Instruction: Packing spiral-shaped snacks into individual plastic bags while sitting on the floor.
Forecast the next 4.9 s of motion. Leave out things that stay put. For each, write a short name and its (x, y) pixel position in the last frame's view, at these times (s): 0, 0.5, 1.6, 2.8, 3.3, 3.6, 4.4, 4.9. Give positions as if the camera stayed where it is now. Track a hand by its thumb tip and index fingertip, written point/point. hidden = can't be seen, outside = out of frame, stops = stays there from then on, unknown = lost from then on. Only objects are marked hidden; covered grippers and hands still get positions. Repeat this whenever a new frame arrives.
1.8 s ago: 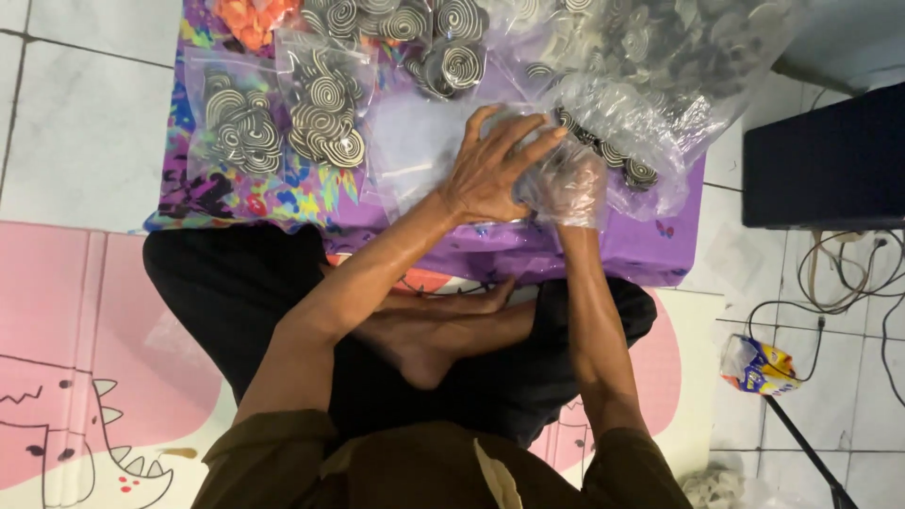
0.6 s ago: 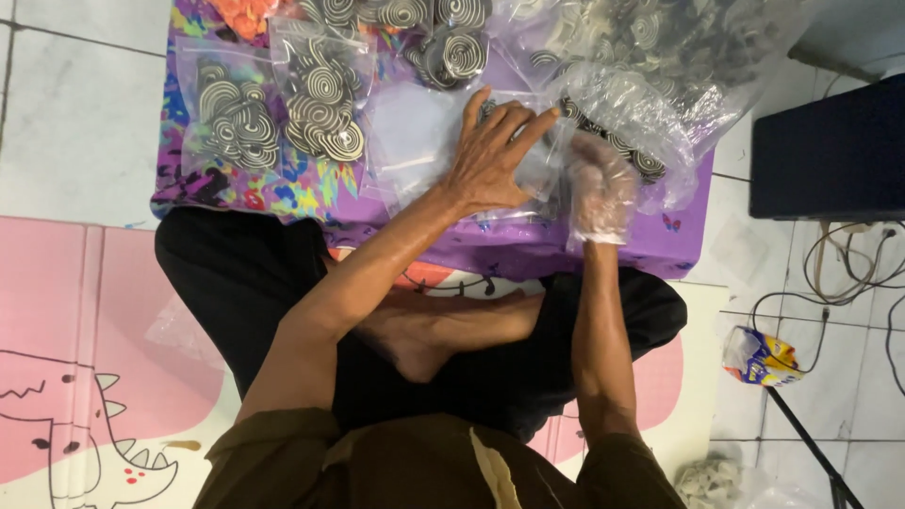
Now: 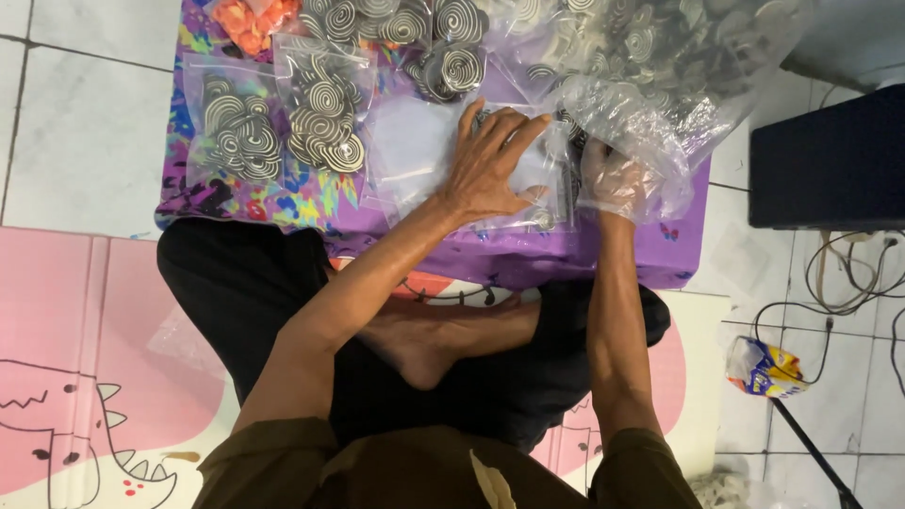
clear zip bag with a few spiral snacks: (520, 167) (519, 161) (523, 156) (534, 132) (523, 133) (521, 130) (529, 159) (531, 172)
black and cream spiral snack: hidden hidden (559, 169) (524, 135) (511, 141) (510, 137) hidden hidden
left hand: (542, 184)/(547, 117) (539, 183)/(544, 110) (557, 192)/(543, 100) (499, 117)/(493, 67) (495, 115)/(489, 69) (492, 110)/(488, 65) (542, 214)/(557, 122) (535, 213)/(559, 140)
right hand: (622, 131)/(619, 148) (637, 127)/(658, 140) (581, 162)/(593, 168) (549, 173)/(551, 145) (544, 186)/(539, 149) (545, 180)/(540, 141) (547, 186)/(536, 152) (552, 168)/(571, 156)

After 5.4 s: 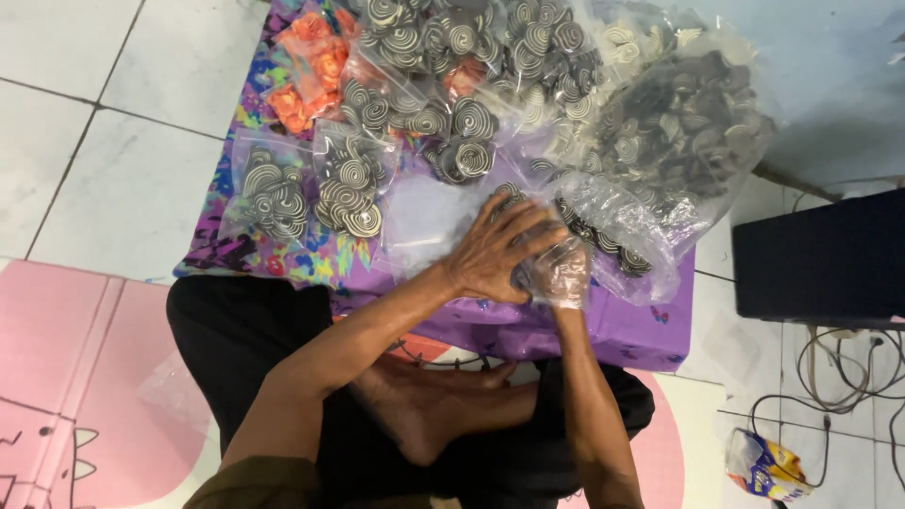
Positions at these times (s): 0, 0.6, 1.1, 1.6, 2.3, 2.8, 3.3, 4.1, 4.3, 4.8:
black and cream spiral snack: hidden hidden hidden hidden hidden hidden hidden (597, 260) (568, 239) (526, 220)
left hand: (538, 291)/(567, 233) (533, 281)/(558, 211) (531, 272)/(557, 214) (536, 265)/(548, 203) (536, 261)/(544, 200) (541, 264)/(545, 197) (537, 258)/(550, 190) (548, 254)/(536, 181) (546, 257)/(538, 185) (542, 250)/(531, 181)
right hand: (532, 236)/(540, 232) (522, 247)/(530, 238) (521, 248)/(526, 232) (581, 249)/(578, 233) (579, 219)/(594, 214) (581, 232)/(602, 231) (599, 237)/(604, 247) (590, 256)/(590, 256) (568, 234)/(571, 229) (545, 229)/(549, 231)

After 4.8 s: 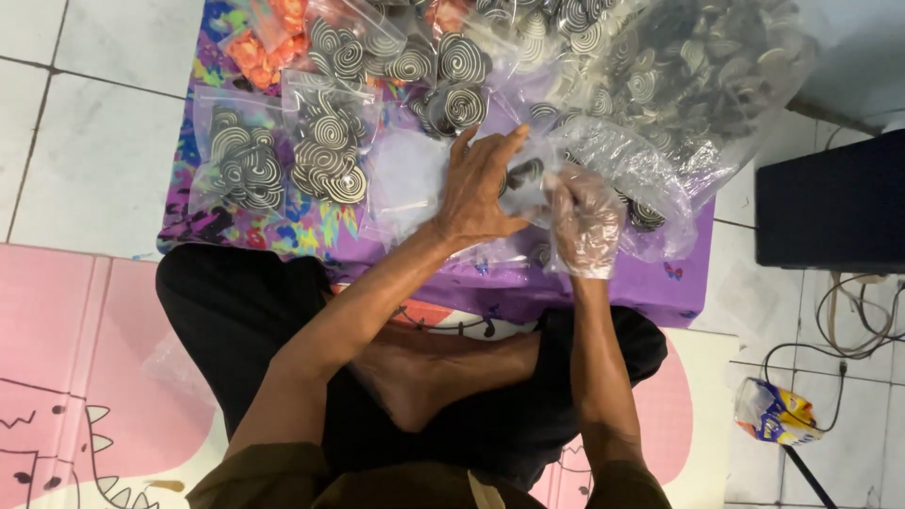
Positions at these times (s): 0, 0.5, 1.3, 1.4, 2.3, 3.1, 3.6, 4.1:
clear zip bag with a few spiral snacks: (523, 178) (530, 188) (528, 185) (530, 184) (538, 202) (523, 196) (528, 193) (527, 190)
left hand: (542, 207)/(528, 129) (548, 226)/(542, 139) (502, 160)/(506, 129) (519, 181)/(512, 128) (552, 234)/(558, 152) (536, 206)/(539, 142) (543, 200)/(537, 137) (539, 197)/(536, 137)
right hand: (546, 183)/(551, 185) (538, 206)/(540, 159) (552, 229)/(535, 185) (553, 221)/(534, 186) (574, 220)/(535, 197) (544, 228)/(587, 183) (599, 178)/(603, 198) (610, 194)/(616, 205)

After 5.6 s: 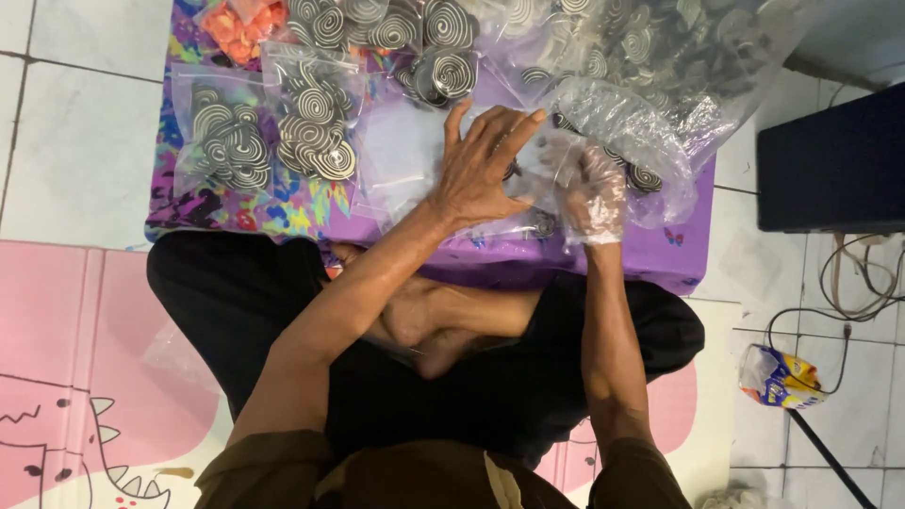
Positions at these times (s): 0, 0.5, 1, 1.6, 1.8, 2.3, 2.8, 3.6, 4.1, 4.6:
clear zip bag with a few spiral snacks: (526, 167) (529, 145) (534, 138) (502, 129) (536, 126) (508, 141) (504, 145) (507, 150) stops
left hand: (539, 189)/(542, 113) (544, 203)/(526, 107) (542, 188)/(483, 77) (487, 125)/(473, 60) (512, 168)/(446, 54) (541, 176)/(533, 90) (520, 167)/(528, 84) (521, 163)/(521, 96) (525, 169)/(526, 102) (537, 184)/(527, 97)
right hand: (554, 178)/(567, 169) (624, 140)/(573, 128) (567, 156)/(559, 132) (541, 153)/(540, 119) (568, 136)/(557, 123) (547, 142)/(508, 146) (585, 163)/(579, 153) (613, 175)/(606, 179) (614, 173)/(628, 167) (591, 166)/(609, 164)

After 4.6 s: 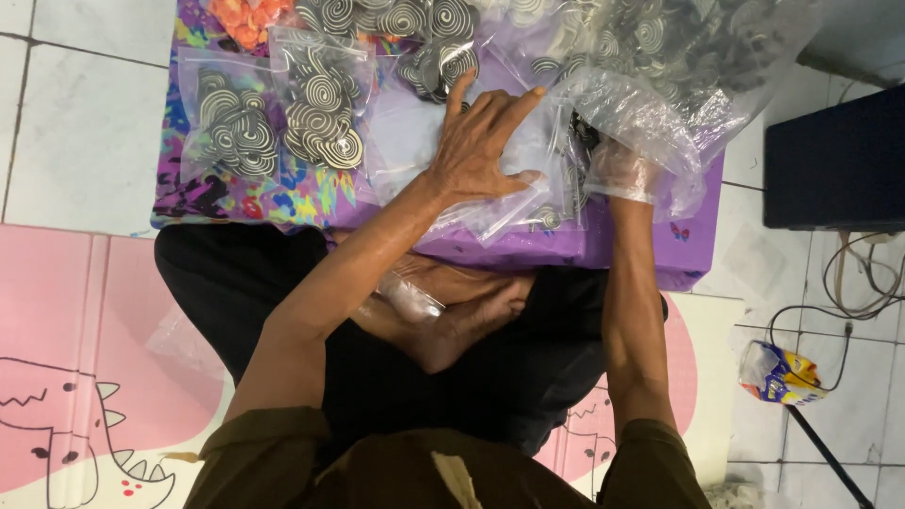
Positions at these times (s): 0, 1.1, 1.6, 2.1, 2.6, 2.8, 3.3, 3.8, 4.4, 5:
black and cream spiral snack: hidden hidden hidden (538, 171) (506, 158) (508, 153) (513, 143) stops
left hand: (546, 177)/(537, 89) (540, 168)/(534, 92) (540, 179)/(531, 89) (550, 193)/(535, 95) (548, 181)/(525, 93) (544, 200)/(525, 98) (542, 169)/(527, 88) (542, 165)/(529, 89) (543, 168)/(531, 90) (544, 183)/(529, 92)
right hand: (598, 161)/(616, 159) (617, 143)/(610, 147) (628, 149)/(609, 165) (561, 172)/(562, 149) (549, 182)/(544, 145) (547, 158)/(519, 154) (592, 183)/(579, 156) (620, 153)/(633, 180) (624, 183)/(638, 181) (577, 159)/(578, 164)

